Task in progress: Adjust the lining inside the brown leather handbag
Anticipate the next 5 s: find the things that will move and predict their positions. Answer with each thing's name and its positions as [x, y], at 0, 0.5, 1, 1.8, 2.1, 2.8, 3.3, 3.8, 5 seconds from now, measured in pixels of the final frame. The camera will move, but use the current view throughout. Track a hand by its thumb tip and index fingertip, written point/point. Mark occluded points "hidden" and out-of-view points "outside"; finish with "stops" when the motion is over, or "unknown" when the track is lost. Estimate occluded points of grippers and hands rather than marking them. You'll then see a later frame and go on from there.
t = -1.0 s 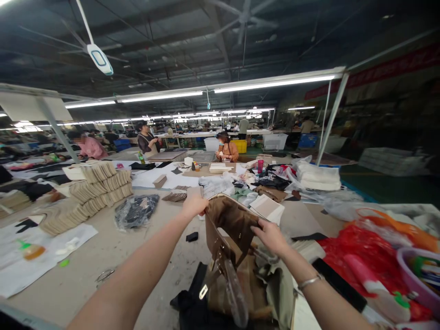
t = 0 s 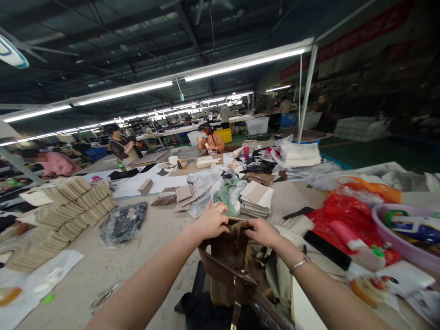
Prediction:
left hand: [228, 231]/[226, 227] [223, 223]/[217, 224] [223, 222]/[218, 223] [223, 228]/[220, 225] [221, 226]/[216, 227] [218, 217]/[213, 221] [216, 217]/[212, 221] [201, 227]/[205, 212] [215, 213]/[213, 215]
right hand: [248, 232]/[240, 229] [236, 225]/[233, 224] [238, 222]/[235, 222] [229, 221]/[234, 225] [231, 220]/[235, 225] [231, 220]/[236, 227] [222, 221]/[228, 221] [225, 219]/[232, 224] [229, 219]/[237, 225]

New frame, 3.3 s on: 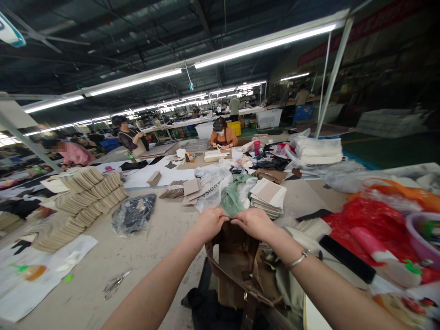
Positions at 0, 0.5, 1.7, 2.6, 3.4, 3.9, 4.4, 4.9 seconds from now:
left hand: [227, 218]/[222, 221] [210, 228]/[215, 212] [226, 214]/[223, 215] [208, 227]/[211, 216] [218, 219]/[218, 214] [217, 220]/[218, 216] [219, 220]/[221, 219] [214, 225]/[213, 224]
right hand: [234, 223]/[239, 223] [237, 221]/[243, 226] [242, 222]/[250, 228] [230, 219]/[236, 221] [233, 218]/[240, 222] [235, 223]/[240, 218] [226, 218]/[231, 219] [227, 218]/[233, 220]

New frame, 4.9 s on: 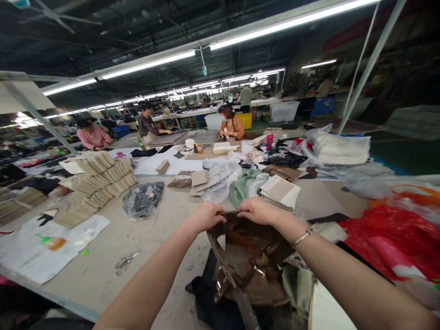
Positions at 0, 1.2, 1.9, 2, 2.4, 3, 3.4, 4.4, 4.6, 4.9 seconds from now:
right hand: [238, 215]/[243, 217] [234, 213]/[228, 211] [233, 212]/[227, 213] [232, 212]/[228, 213] [231, 213]/[228, 217] [233, 212]/[230, 214] stops

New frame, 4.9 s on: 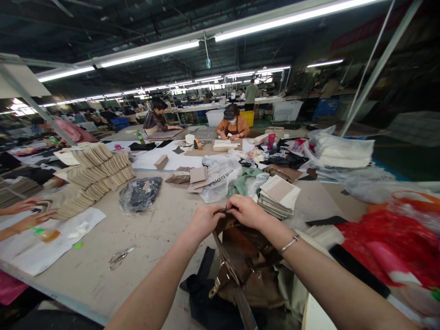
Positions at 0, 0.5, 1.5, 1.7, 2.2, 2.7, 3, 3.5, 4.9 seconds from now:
brown leather handbag: [248, 259] [249, 257] [252, 254] [252, 254] [251, 256] [252, 256] [252, 256] [254, 257] [236, 247]
left hand: [223, 216]/[227, 212] [221, 211]/[224, 213] [227, 208]/[229, 210] [227, 208]/[228, 212] [227, 207]/[227, 211] [224, 211]/[224, 214] [225, 211]/[224, 214] [231, 225]/[233, 202] [203, 222]/[198, 208]
right hand: [231, 210]/[230, 211] [230, 210]/[228, 209] [241, 206]/[235, 203] [239, 205]/[238, 206] [234, 209]/[232, 207] [233, 207]/[237, 209] [236, 211]/[235, 207] [243, 208]/[240, 209] [295, 267]/[284, 273]

